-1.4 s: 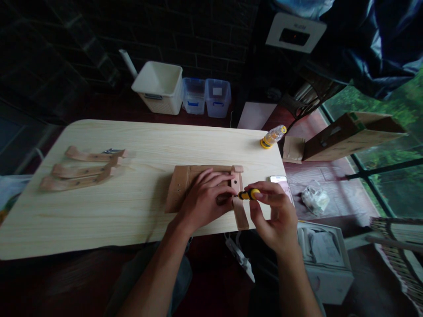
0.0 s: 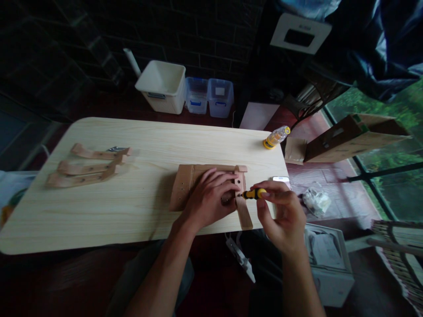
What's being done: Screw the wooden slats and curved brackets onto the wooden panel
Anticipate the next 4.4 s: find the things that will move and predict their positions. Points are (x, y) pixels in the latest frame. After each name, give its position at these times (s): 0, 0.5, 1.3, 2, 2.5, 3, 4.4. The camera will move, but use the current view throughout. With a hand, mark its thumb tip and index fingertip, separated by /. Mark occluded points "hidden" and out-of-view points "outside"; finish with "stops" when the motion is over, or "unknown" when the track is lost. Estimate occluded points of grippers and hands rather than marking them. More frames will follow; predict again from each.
yellow and black screwdriver: (254, 194) (254, 192) (257, 184) (260, 185) (253, 185) stops
left hand: (235, 199)/(243, 193) (234, 199)/(242, 191) (237, 190)/(243, 184) stops
right hand: (259, 203)/(264, 200) (260, 201)/(262, 197) (261, 196)/(266, 189) (263, 198)/(269, 189) (258, 198)/(252, 192) (263, 193)/(258, 189) (260, 195)/(258, 187)

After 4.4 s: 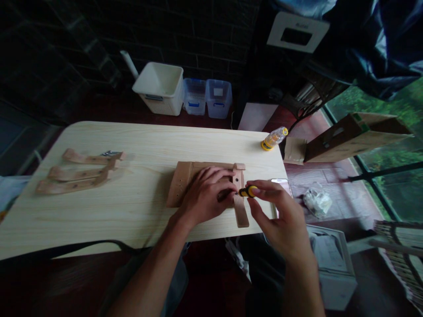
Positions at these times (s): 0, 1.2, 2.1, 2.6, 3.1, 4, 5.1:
right hand: (253, 203)/(251, 195) (254, 204)/(255, 196) (253, 201)/(257, 196) (248, 202)/(253, 196) (249, 201)/(255, 195) (250, 203)/(254, 197) (256, 200)/(260, 193)

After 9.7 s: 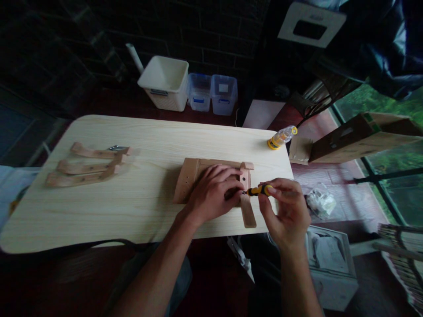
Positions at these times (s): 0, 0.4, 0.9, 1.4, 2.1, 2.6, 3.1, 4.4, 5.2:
yellow and black screwdriver: (260, 190) (256, 193) (255, 196) (255, 196) (256, 194) (257, 194) (256, 196) (253, 197) (252, 196)
right hand: (260, 201)/(267, 193) (259, 203)/(263, 196) (258, 205)/(261, 201) (258, 206)/(260, 202) (255, 203)/(261, 198) (259, 203)/(265, 198) (255, 205)/(258, 201) stops

